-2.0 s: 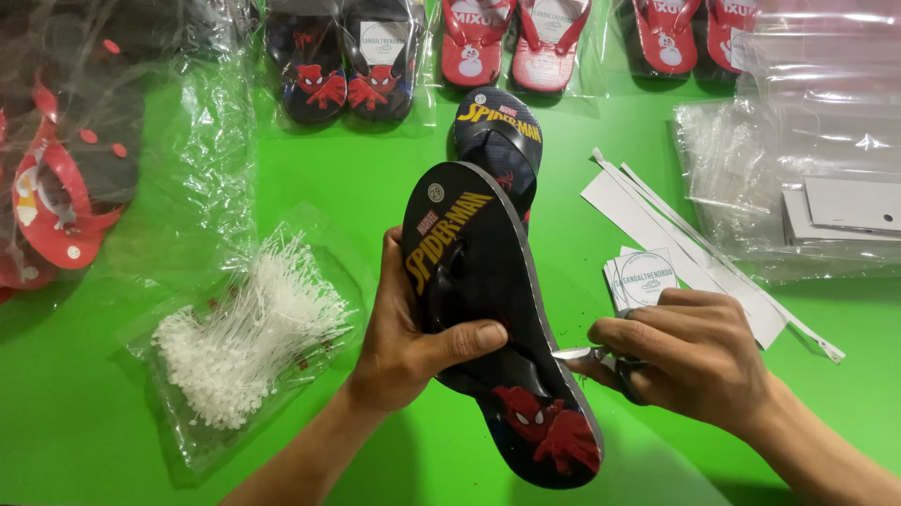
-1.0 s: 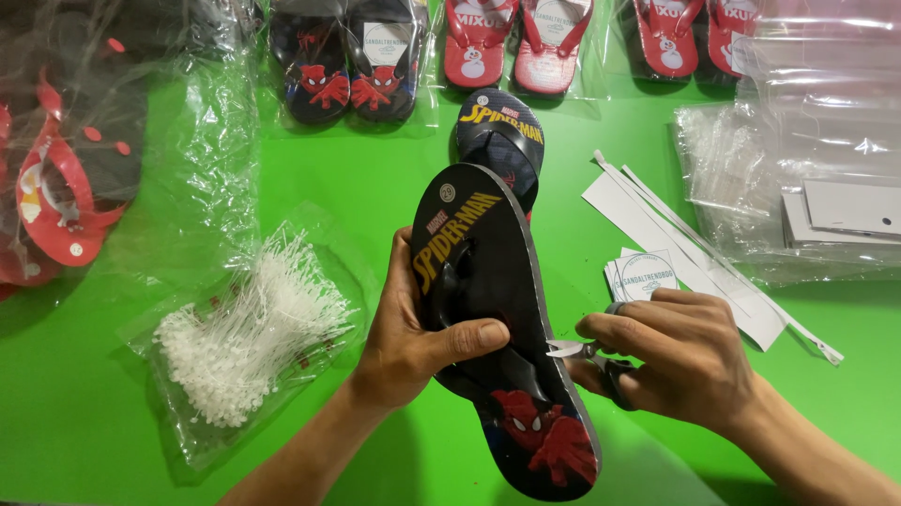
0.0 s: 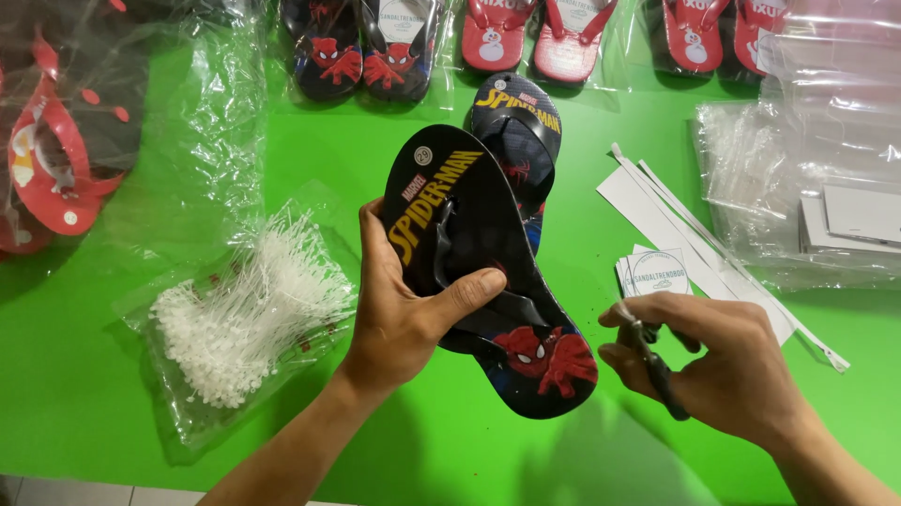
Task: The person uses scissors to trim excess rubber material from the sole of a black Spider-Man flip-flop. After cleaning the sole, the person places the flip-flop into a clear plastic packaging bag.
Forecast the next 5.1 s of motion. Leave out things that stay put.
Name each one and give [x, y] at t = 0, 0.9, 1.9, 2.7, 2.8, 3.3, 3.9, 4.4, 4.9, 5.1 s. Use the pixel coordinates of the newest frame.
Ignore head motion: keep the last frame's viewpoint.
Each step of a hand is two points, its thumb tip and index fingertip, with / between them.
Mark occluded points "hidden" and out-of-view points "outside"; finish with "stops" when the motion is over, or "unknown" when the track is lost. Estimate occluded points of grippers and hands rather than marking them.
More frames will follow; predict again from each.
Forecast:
black Spider-Man flip-flop: [487, 271] [477, 252] [518, 229] [517, 254] [505, 266] [476, 298] [460, 313] [518, 330] [526, 328] [528, 324]
small black-handled scissors: [645, 349] [624, 322] [641, 328] [665, 319] [662, 322] [607, 373] [617, 400] [694, 374] [688, 366] [686, 359]
left hand: [495, 274]/[425, 211] [473, 282]/[413, 201] [474, 261]/[461, 258] [434, 273]/[409, 168] [414, 252]/[389, 160] [393, 212]/[393, 216] [288, 232]/[357, 222] [397, 336]/[479, 218] [406, 339]/[479, 229] [397, 340]/[481, 230]
right hand: [604, 355]/[610, 321] [577, 353]/[566, 340] [591, 352]/[586, 319] [619, 347]/[606, 316] [613, 350]/[603, 321] [566, 389]/[564, 364] [563, 401]/[583, 374] [679, 347]/[659, 348] [681, 359]/[652, 343] [682, 344]/[651, 328]

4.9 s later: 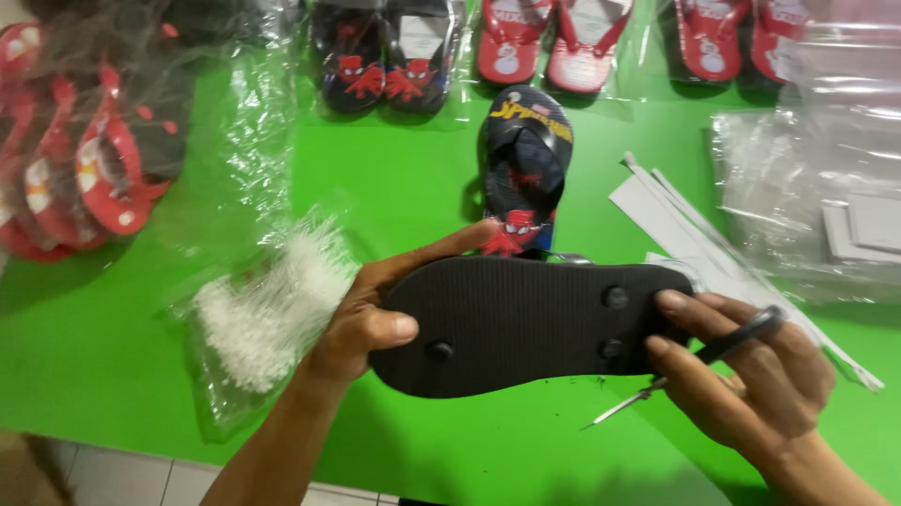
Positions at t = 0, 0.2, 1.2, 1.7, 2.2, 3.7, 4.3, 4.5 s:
black Spider-Man flip-flop: [528, 323] [531, 320] [518, 272] [544, 251] [503, 256] [556, 221] stops
small black-handled scissors: [690, 365] [689, 360] [622, 369] [587, 348] [605, 317] [597, 352] stops
left hand: [412, 326]/[485, 229] [404, 327]/[486, 230] [463, 314]/[474, 236] [499, 338]/[515, 299] [498, 345]/[496, 284] [518, 334]/[528, 316] stops
right hand: [683, 358]/[655, 343] [685, 345]/[655, 329] [558, 385]/[584, 331] [532, 327]/[552, 304] [544, 315]/[562, 291] [572, 357]/[595, 329] [595, 346]/[600, 337] [573, 354]/[600, 346]

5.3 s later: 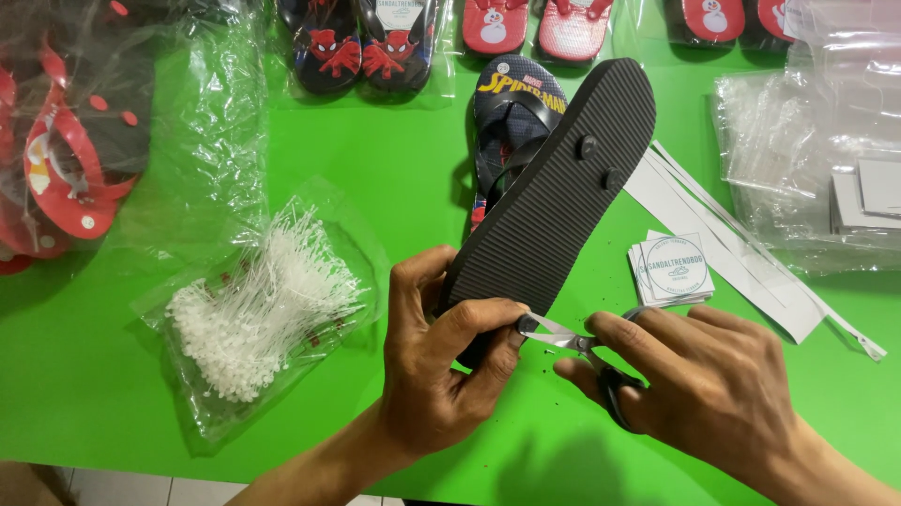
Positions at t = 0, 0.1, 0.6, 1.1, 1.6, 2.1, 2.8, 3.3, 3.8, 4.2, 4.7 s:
black Spider-Man flip-flop: [549, 209] [550, 209] [545, 212] [547, 217] [545, 220] [545, 222] [540, 225] [537, 226] [545, 226] stops
right hand: [557, 361]/[598, 336] [564, 356]/[601, 338] [558, 363]/[600, 338] [564, 356]/[602, 346] [546, 376]/[595, 345] [548, 379]/[595, 339] [554, 369]/[595, 347] [556, 364]/[600, 355] [555, 371]/[595, 343] [548, 389]/[592, 346] [550, 382]/[597, 352]

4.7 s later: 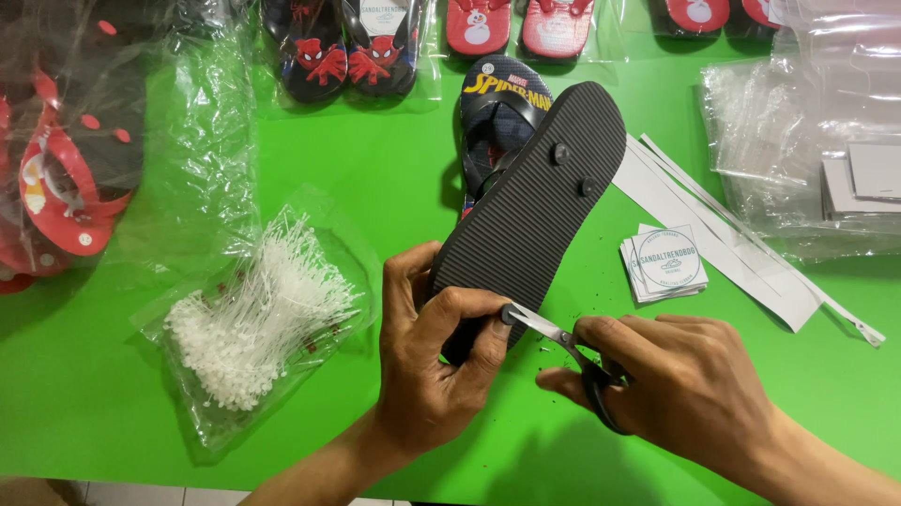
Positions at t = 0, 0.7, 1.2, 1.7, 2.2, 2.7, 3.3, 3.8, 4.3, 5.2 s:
black Spider-Man flip-flop: [527, 222] [535, 216] [583, 200] [578, 176] [563, 181] [549, 202] [557, 187] [566, 182] [563, 182] [558, 183]
small black-handled scissors: [573, 346] [588, 332] [634, 299] [583, 341] [582, 336] [628, 317] [614, 323] [580, 338] stops
left hand: [495, 320]/[500, 306] [492, 318]/[497, 303] [508, 347]/[495, 302] [500, 347]/[486, 320] [501, 337]/[478, 287] [481, 312]/[474, 258] [480, 312]/[474, 259] [508, 342]/[491, 289] stops
right hand: [543, 380]/[588, 349] [549, 375]/[585, 324] [576, 324]/[600, 293] [552, 356]/[586, 323] [553, 335]/[594, 314] [585, 355]/[602, 317] [574, 354]/[607, 310] [556, 350]/[594, 319] [561, 343]/[595, 329] [551, 352]/[597, 335]

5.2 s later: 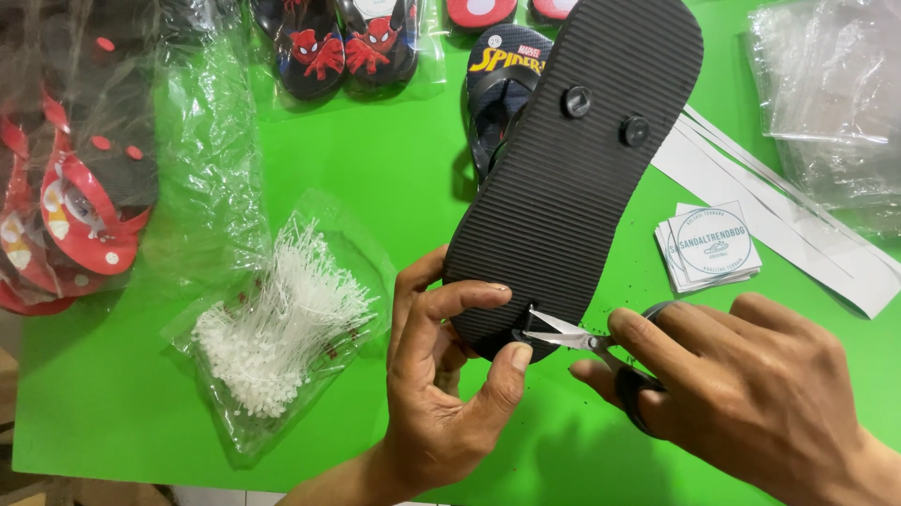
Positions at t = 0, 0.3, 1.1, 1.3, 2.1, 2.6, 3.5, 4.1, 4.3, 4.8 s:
black Spider-Man flip-flop: [572, 177] [565, 178] [575, 180] [573, 178] [574, 178] [577, 175] [574, 168] [590, 167] [588, 165] [614, 169]
small black-handled scissors: [601, 347] [601, 342] [602, 347] [600, 346] [600, 346] [601, 348] [605, 338] [606, 343] [605, 345] [624, 376]
right hand: [575, 362]/[627, 340] [605, 357]/[625, 338] [573, 363]/[629, 345] [581, 358]/[630, 348] [579, 355]/[636, 351] [575, 373]/[622, 341] [582, 342]/[630, 321] [586, 336]/[642, 329] [625, 348]/[628, 322] [600, 404]/[628, 361]

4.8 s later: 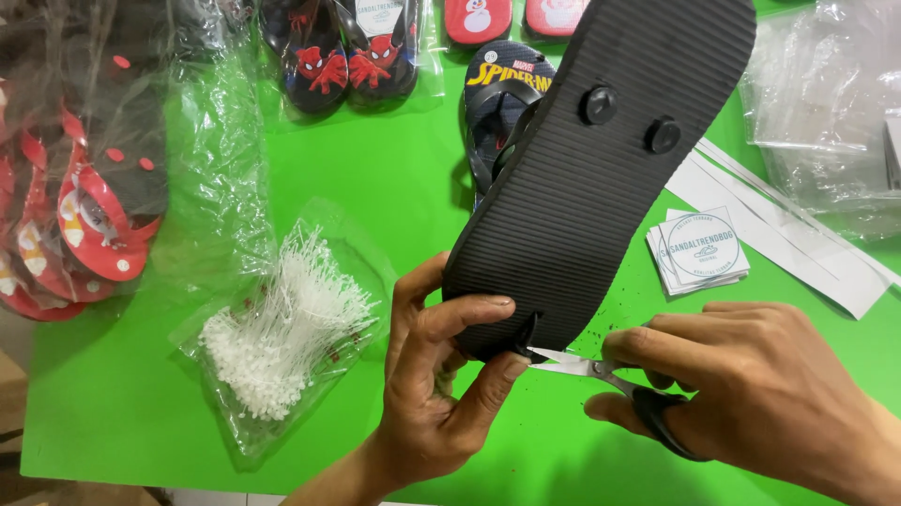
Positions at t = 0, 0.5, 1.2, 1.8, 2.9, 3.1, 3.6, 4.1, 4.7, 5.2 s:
black Spider-Man flip-flop: [595, 176] [605, 176] [607, 179] [605, 180] [585, 192] [580, 217] [587, 221] [564, 226] [547, 270] [534, 265]
small black-handled scissors: [612, 375] [615, 376] [609, 375] [605, 376] [642, 360] [631, 373] [603, 392] [615, 322] [611, 317] [622, 319]
left hand: [513, 361]/[499, 309] [514, 360]/[506, 304] [514, 354]/[509, 296] [514, 357]/[503, 295] [532, 359]/[509, 291] [557, 361]/[531, 317] [524, 339]/[530, 310] [534, 347]/[523, 303] [543, 325]/[546, 293] [532, 317]/[537, 286]
right hand: [590, 403]/[617, 361] [593, 406]/[615, 362] [586, 398]/[619, 366] [580, 398]/[617, 369] [581, 365]/[625, 335] [579, 372]/[595, 329] [581, 396]/[577, 345] [562, 336]/[584, 322] [552, 345]/[586, 333] [575, 345]/[591, 303]

